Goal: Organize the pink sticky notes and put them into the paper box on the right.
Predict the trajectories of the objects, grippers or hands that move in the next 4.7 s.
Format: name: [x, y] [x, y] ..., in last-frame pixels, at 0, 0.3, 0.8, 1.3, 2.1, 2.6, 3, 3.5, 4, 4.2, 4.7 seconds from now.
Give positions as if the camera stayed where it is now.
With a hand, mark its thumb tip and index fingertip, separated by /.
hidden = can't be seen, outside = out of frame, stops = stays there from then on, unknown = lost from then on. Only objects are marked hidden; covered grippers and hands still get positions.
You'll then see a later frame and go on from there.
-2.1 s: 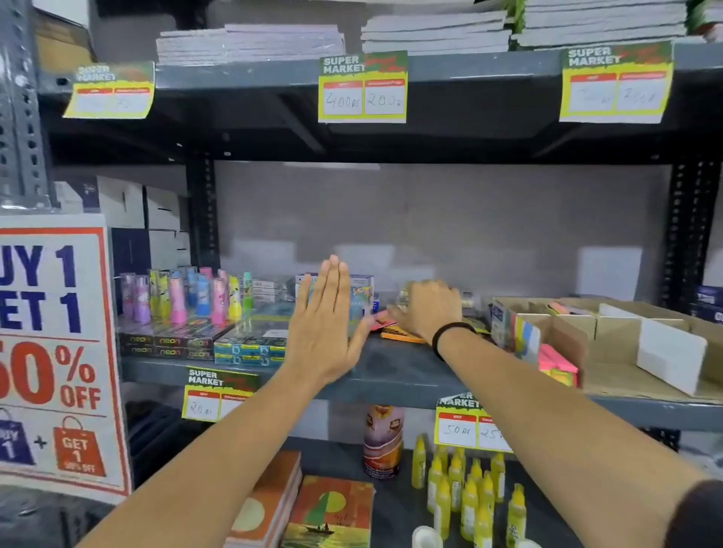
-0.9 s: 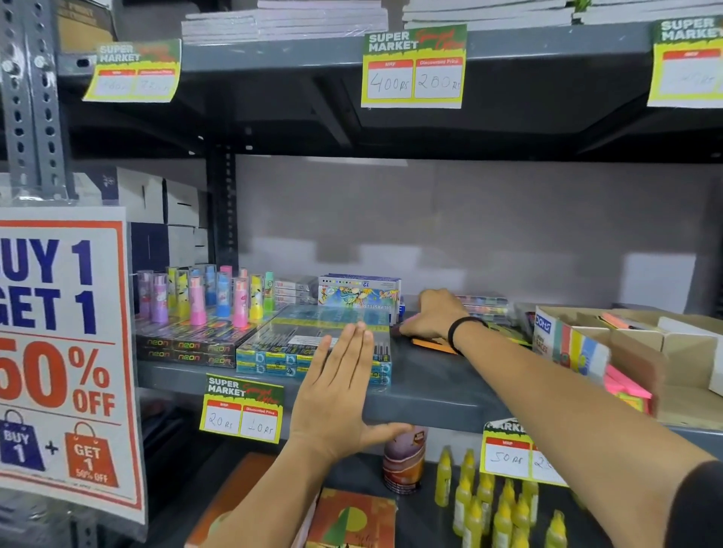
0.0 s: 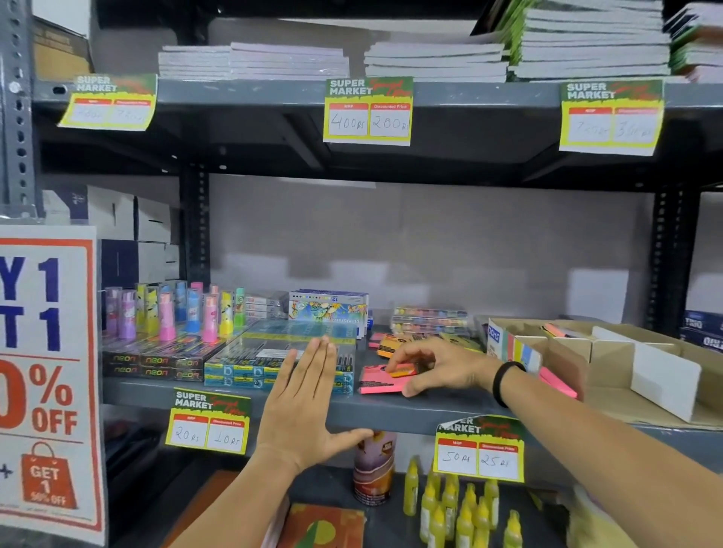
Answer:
pink sticky note pad: [377, 340] [377, 340] [377, 340] [377, 340] [372, 340] [370, 288] [390, 369] [386, 375] hidden hidden hidden
yellow sticky notes stack: [461, 342] [461, 342] [461, 342] [461, 342] [461, 342] [461, 342] [461, 342] [461, 342] [461, 342] [432, 349] [427, 351]
right hand: [397, 389]/[386, 371] [395, 394]/[381, 375] [393, 339]/[391, 332] [375, 336]/[390, 326] [367, 348]/[378, 335] [362, 291]/[364, 271] [373, 377]/[370, 354] [364, 386]/[365, 362] [413, 320]/[440, 324] [427, 336]/[450, 336] [428, 339]/[451, 336]

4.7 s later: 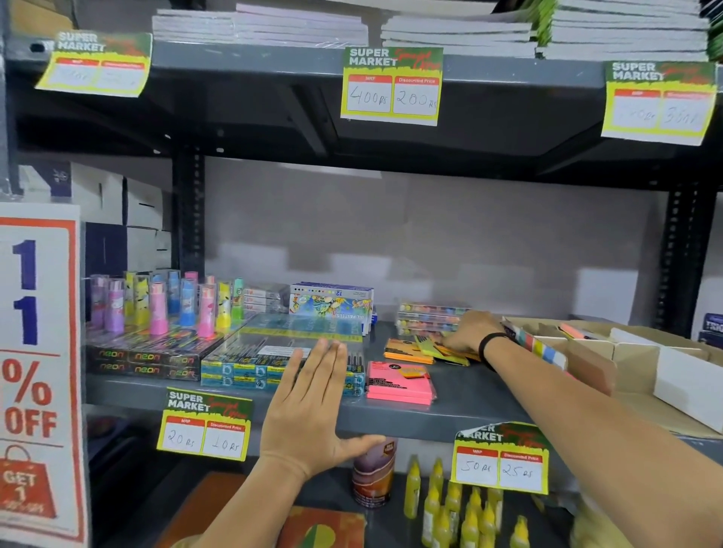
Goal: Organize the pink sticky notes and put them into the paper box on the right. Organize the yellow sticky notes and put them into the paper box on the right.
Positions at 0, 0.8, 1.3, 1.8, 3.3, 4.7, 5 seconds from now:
yellow sticky notes stack: [445, 351] [444, 350] [456, 380] [463, 395] [462, 393] [462, 391] [472, 390]
right hand: [438, 337]/[461, 335] [427, 321]/[455, 319] [440, 381]/[469, 373] [445, 355]/[478, 370] [414, 340]/[442, 340] [451, 337]/[492, 340] [450, 345]/[453, 341]

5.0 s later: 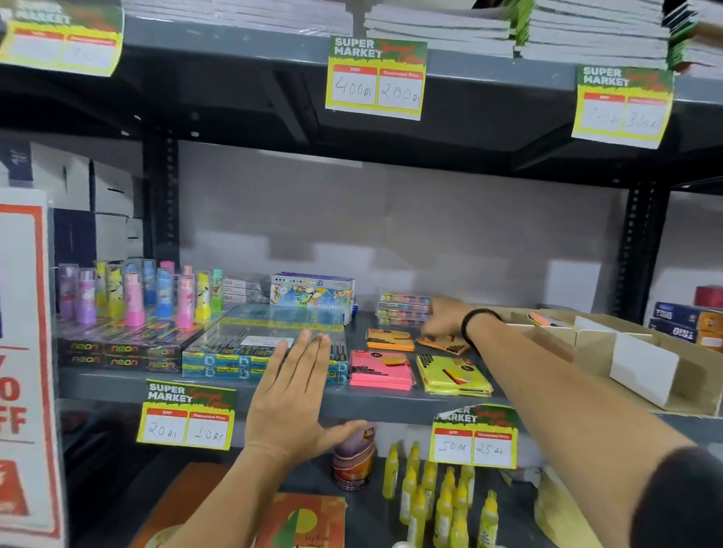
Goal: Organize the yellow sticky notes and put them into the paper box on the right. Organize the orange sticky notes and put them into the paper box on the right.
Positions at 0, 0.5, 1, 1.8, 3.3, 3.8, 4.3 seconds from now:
orange sticky notes stack: [390, 340] [390, 340] [390, 340] [390, 340] [479, 285] [612, 351] [596, 381]
left hand: [361, 409]/[315, 343] [363, 410]/[317, 343] [361, 411]/[317, 343] [360, 412]/[316, 344] [396, 407]/[338, 325] [472, 431]/[415, 335] [467, 433]/[411, 340]
right hand: [429, 334]/[432, 330] [417, 338]/[438, 339] [372, 304]/[401, 305] [369, 317]/[398, 315] [463, 283]/[486, 294] [583, 355]/[611, 359] [569, 385]/[593, 388]

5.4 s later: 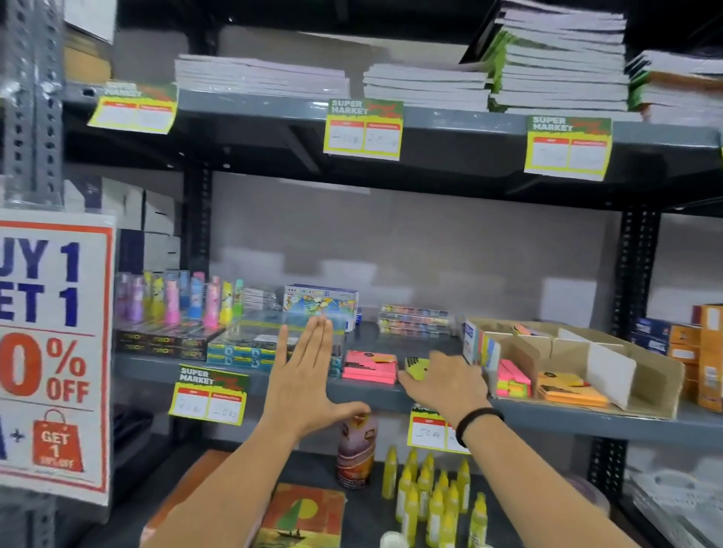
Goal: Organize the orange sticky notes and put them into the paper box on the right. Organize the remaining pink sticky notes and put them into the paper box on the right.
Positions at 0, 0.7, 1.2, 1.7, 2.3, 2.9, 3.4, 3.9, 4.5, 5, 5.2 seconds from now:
pink sticky notes stack: [371, 367] [371, 367] [371, 367] [371, 367] [371, 367] [371, 367] [357, 360] [363, 358] [410, 359] [556, 339] [565, 372]
yellow sticky notes stack: [418, 368] [415, 361] [544, 313] [557, 373] [562, 375] [567, 385] stops
left hand: [370, 404]/[324, 330] [365, 401]/[324, 331] [400, 393]/[358, 326] [426, 410]/[385, 337] [424, 415]/[383, 337] [341, 397]/[299, 325] [317, 395]/[279, 328] [317, 393]/[280, 327] [396, 403]/[361, 334] [430, 402]/[390, 336] [430, 413]/[387, 340]
right hand: [400, 369]/[435, 362] [398, 369]/[434, 367] [529, 318]/[560, 327] [544, 380]/[570, 388] [549, 365]/[566, 380] [385, 340]/[416, 345] [350, 367]/[379, 353] [358, 360]/[379, 363] [397, 366]/[416, 362] [528, 340]/[558, 345] [539, 366]/[557, 373]

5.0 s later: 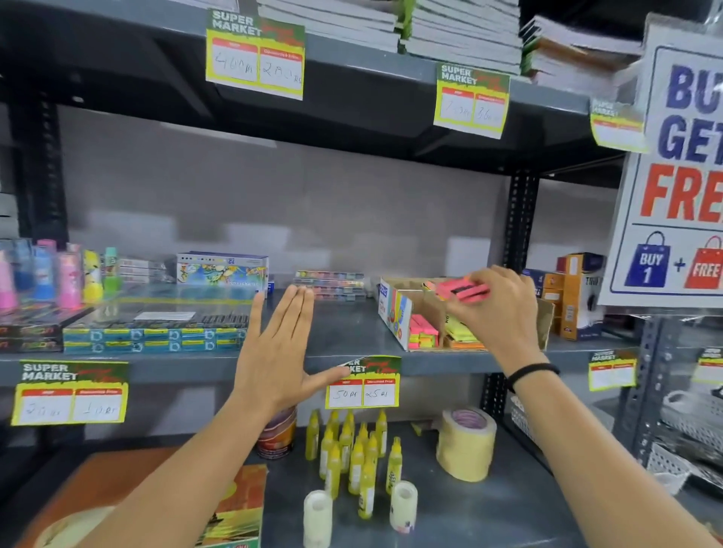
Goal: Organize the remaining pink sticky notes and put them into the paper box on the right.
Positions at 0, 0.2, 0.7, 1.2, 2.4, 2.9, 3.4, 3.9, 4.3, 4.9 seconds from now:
pink sticky notes stack: [461, 290] [468, 320] [464, 322] [464, 322] [476, 318] stops
left hand: [347, 363]/[304, 301] [347, 374]/[301, 305] [347, 376]/[298, 309] [346, 372]/[297, 311] [332, 371]/[292, 309] [387, 266]/[388, 277] [413, 269]/[420, 295] [411, 280]/[397, 290] stops
right hand: [436, 293]/[462, 296] [446, 317]/[461, 322] [452, 322]/[469, 313] [460, 330]/[477, 306] [449, 339]/[500, 323] [508, 309]/[492, 322] [499, 309]/[485, 330] [446, 334]/[456, 309] [445, 334]/[455, 308] [447, 337]/[461, 312]

